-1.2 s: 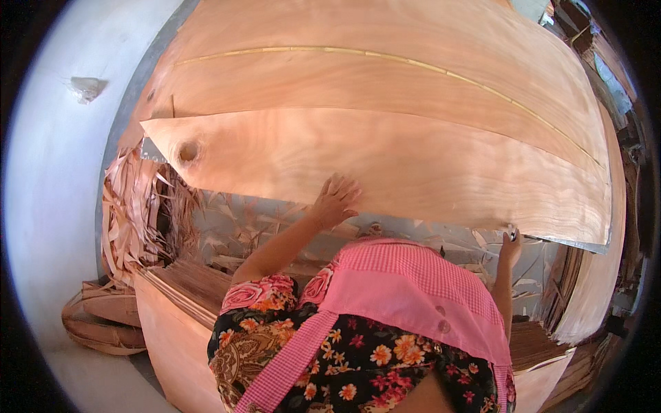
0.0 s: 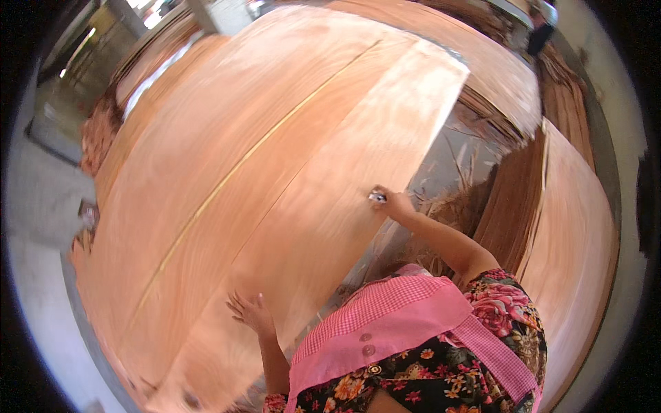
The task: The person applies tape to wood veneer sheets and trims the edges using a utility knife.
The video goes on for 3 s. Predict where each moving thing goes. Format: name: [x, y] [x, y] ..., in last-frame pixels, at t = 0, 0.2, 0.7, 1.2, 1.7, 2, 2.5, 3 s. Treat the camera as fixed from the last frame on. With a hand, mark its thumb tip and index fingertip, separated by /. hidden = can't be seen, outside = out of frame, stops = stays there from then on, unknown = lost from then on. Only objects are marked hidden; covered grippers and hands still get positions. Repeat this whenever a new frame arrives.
narrow wood veneer sheet: [322, 225] [350, 191] [386, 128] [409, 108] [419, 112] [429, 104] [434, 108] [434, 98]
black utility knife: [378, 196] [415, 176] [453, 127] [461, 61] [461, 72] [460, 71] [467, 70] [471, 64]
left hand: [262, 294]/[240, 289] [306, 228]/[291, 213] [336, 152]/[325, 146] [343, 127]/[335, 124] [349, 149]/[345, 148] [406, 102]/[398, 88] [444, 77]/[436, 68] [446, 76]/[437, 66]
right hand: [378, 205]/[382, 190] [410, 180]/[413, 176] [445, 116]/[447, 123] [453, 64]/[458, 67] [453, 74]/[458, 75] [459, 76]/[462, 77] [463, 75]/[467, 76] [464, 62]/[462, 64]

